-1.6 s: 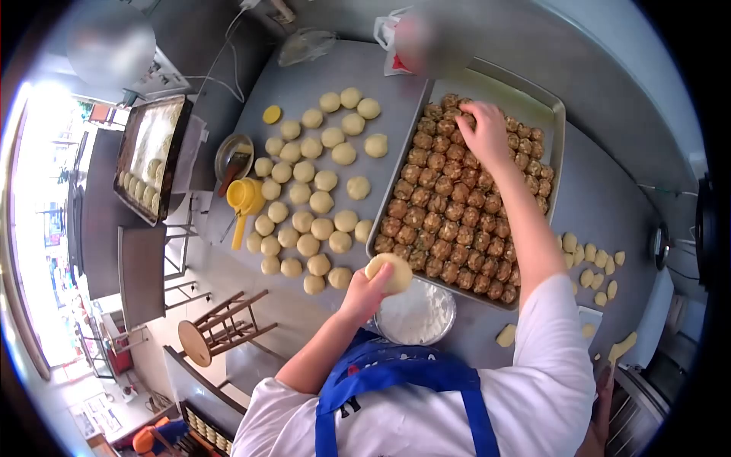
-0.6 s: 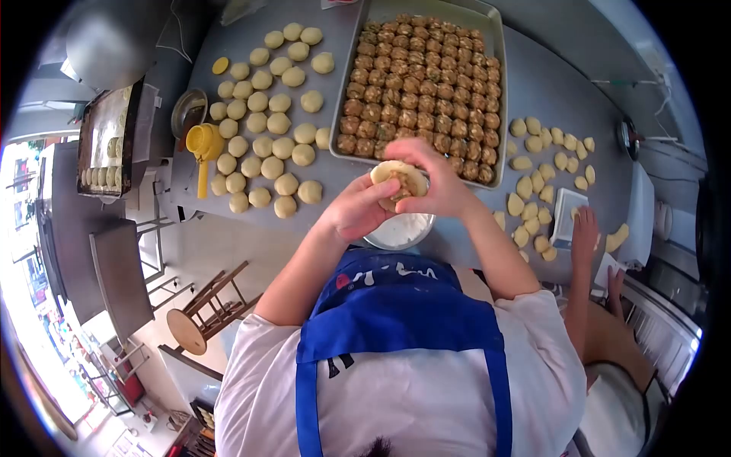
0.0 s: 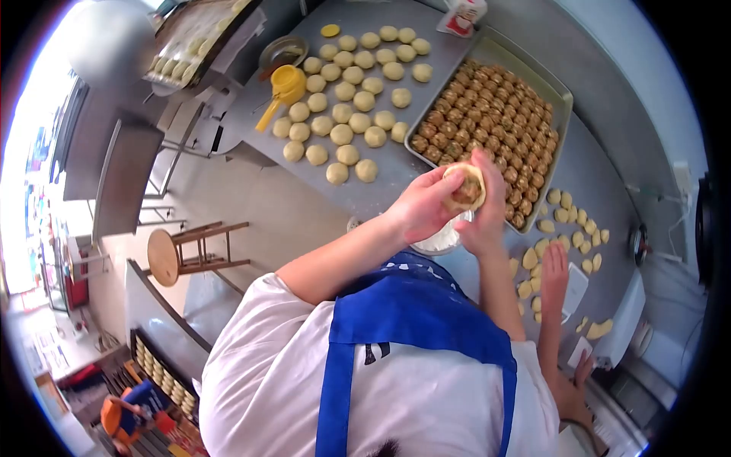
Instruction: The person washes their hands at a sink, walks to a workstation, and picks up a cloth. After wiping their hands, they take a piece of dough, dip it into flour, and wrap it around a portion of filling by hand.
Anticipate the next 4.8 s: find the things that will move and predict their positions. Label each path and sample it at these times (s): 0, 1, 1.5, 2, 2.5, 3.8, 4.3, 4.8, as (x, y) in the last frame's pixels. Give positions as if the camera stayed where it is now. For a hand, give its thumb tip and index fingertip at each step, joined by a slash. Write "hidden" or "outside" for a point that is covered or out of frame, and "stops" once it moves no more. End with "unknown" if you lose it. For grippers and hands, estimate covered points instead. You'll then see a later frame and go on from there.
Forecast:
pale dough piece: (463, 187) (391, 165) (337, 164) (287, 187) (242, 222) (312, 140) (295, 122) (282, 107)
brown filling ball: (464, 190) (373, 177) (327, 173) hidden hidden hidden hidden hidden
left hand: (455, 169)/(476, 172) (375, 182)/(386, 161) (326, 182)/(325, 157) (272, 202)/(271, 180) (239, 236)/(229, 214) (298, 120)/(311, 123) (284, 91)/(283, 92) (432, 188)/(452, 212)
right hand: (470, 194)/(486, 165) (391, 172)/(375, 146) (339, 169)/(319, 159) (275, 188)/(256, 177) (224, 236)/(222, 230) (378, 187)/(390, 167) (408, 245)/(422, 229) (441, 240)/(445, 233)

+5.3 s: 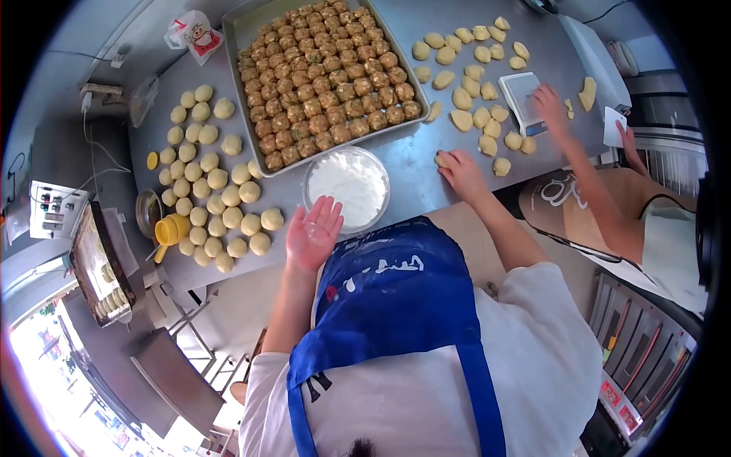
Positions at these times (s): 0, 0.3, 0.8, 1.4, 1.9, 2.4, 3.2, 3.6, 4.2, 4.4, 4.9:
pale dough piece: (443, 160) (330, 220) (305, 203) (253, 166) (295, 105) (282, 106) (364, 148) (379, 153) (223, 203) (174, 217) (151, 235)
brown filling ball: hidden hidden hidden outside outside outside (364, 143) (375, 152) (230, 192) (201, 203) hidden
left hand: (302, 208)/(326, 197) (325, 187)/(357, 185) (250, 192)/(320, 155) (217, 169)/(295, 124) (298, 128)/(310, 125) (293, 125)/(302, 122) (341, 161)/(348, 142) (352, 159)/(353, 130) (261, 180)/(271, 151) (220, 198)/(231, 172) (200, 210)/(209, 181)
right hand: (440, 170)/(442, 153) (346, 227)/(343, 207) (287, 235)/(272, 172) (300, 181)/(280, 151) outside outside (360, 169)/(337, 137) (374, 150)/(348, 125) (266, 171)/(254, 169) (216, 195)/(206, 187) (185, 203)/(182, 199)

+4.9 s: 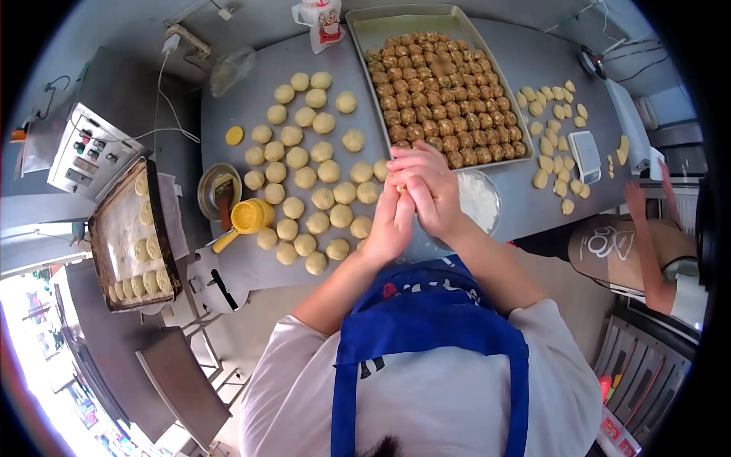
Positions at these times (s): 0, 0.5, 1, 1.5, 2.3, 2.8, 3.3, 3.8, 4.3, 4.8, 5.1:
pale dough piece: (402, 189) (409, 182) (373, 173) (273, 107) hidden hidden hidden hidden hidden hidden hidden
drink cup with red straw in a white plastic bag: (322, 23) (322, 23) (322, 23) (322, 23) (331, 8) (552, 213) (574, 444) outside outside stops
left hand: (407, 186)/(409, 160) (409, 178)/(414, 151) (348, 134)/(384, 130) (254, 87)/(268, 85) (344, 11)/outside (596, 267)/(625, 205) outside outside outside stops
right hand: (420, 170)/(400, 166) (419, 168)/(400, 160) (373, 177)/(366, 125) (407, 123)/(414, 93) (499, 182)/(515, 160) (538, 247)/(558, 226) (554, 386)/(570, 385) (521, 428)/(531, 433) stops

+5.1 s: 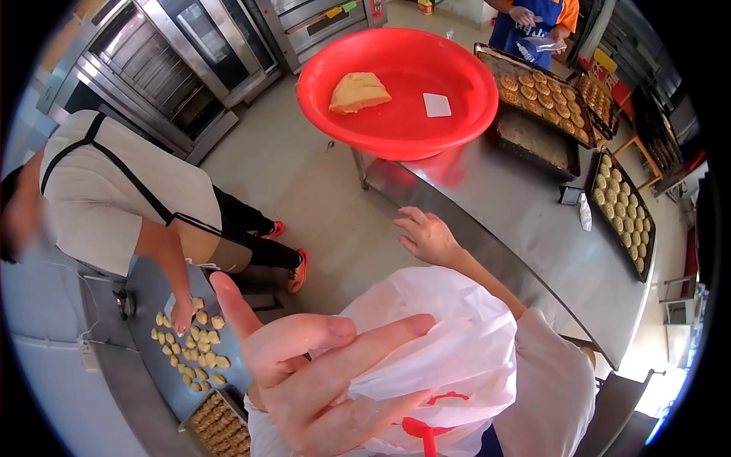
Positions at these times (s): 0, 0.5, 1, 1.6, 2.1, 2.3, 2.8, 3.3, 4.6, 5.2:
drink cup with red straw in a white plastic bag: (425, 356) (407, 365) (253, 444) outside outside stops
pale dough piece: hidden hidden hidden hidden hidden hidden (198, 417) (199, 400) outside outside
left hand: (437, 379)/(411, 365) (405, 376)/(389, 368) (236, 450)/(223, 450) outside outside outside outside/(245, 442) outside/(256, 444) outside outside
right hand: (404, 238)/(401, 224) (397, 242)/(393, 227) (307, 300)/(292, 292) (288, 433)/(270, 430) (290, 434)/(269, 426) (289, 433)/(269, 426) outside (211, 391)/(200, 389) outside outside

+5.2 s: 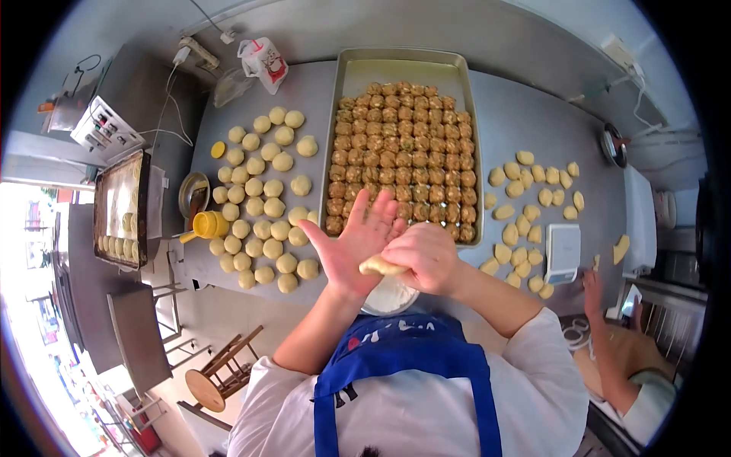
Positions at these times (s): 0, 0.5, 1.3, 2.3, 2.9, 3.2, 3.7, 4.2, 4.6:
pale dough piece: (383, 265) (344, 243) (386, 271) (386, 294) (377, 285) (376, 277) (372, 282) (375, 296) (367, 289)
brown filling ball: hidden (374, 86) (390, 265) hidden (380, 286) (377, 281) (374, 286) hidden hidden
left hand: (306, 219)/(384, 194) (341, 237)/(348, 235) (381, 262)/(398, 253) (372, 285)/(392, 267) (373, 289)/(385, 262) (377, 286)/(386, 257) (365, 287)/(367, 254) (379, 300)/(382, 263) (368, 296)/(370, 259)
right hand: (381, 266)/(384, 247) (371, 86)/(382, 80) (382, 286)/(375, 253) (385, 286)/(379, 275) (389, 285)/(376, 273) (392, 281)/(378, 271) (378, 281)/(365, 280) (386, 297)/(367, 289) (378, 300)/(360, 286)

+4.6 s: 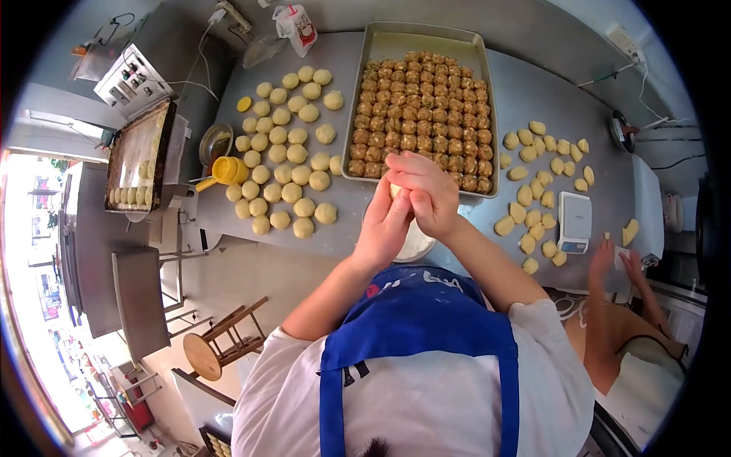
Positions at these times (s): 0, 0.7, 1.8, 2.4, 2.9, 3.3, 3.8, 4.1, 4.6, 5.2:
pale dough piece: (396, 190) (336, 100) (337, 79) stops
pale dough piece: (504, 226) (504, 226) (503, 225) (410, 226) (404, 221) (398, 217) (389, 210) (380, 159) (359, 185) (391, 178)
brown filling ball: hidden hidden hidden hidden hidden hidden hidden hidden (409, 50) (388, 171)
left hand: (399, 187)/(400, 159) (346, 98)/(336, 89) (375, 195)/(401, 201) (354, 213)/(374, 210) (354, 188)/(406, 190) (346, 188)/(374, 183) (356, 150)/(411, 163) (333, 135)/(378, 130) (353, 158)/(358, 161) (380, 164)/(395, 161)
right hand: (410, 185)/(393, 171) (397, 211)/(403, 187) (502, 229)/(504, 219) (408, 233)/(407, 221) (368, 224)/(371, 189) (359, 203)/(356, 185) (376, 174)/(370, 160) (375, 132)/(377, 118) (406, 53)/(415, 44) (384, 183)/(376, 146)

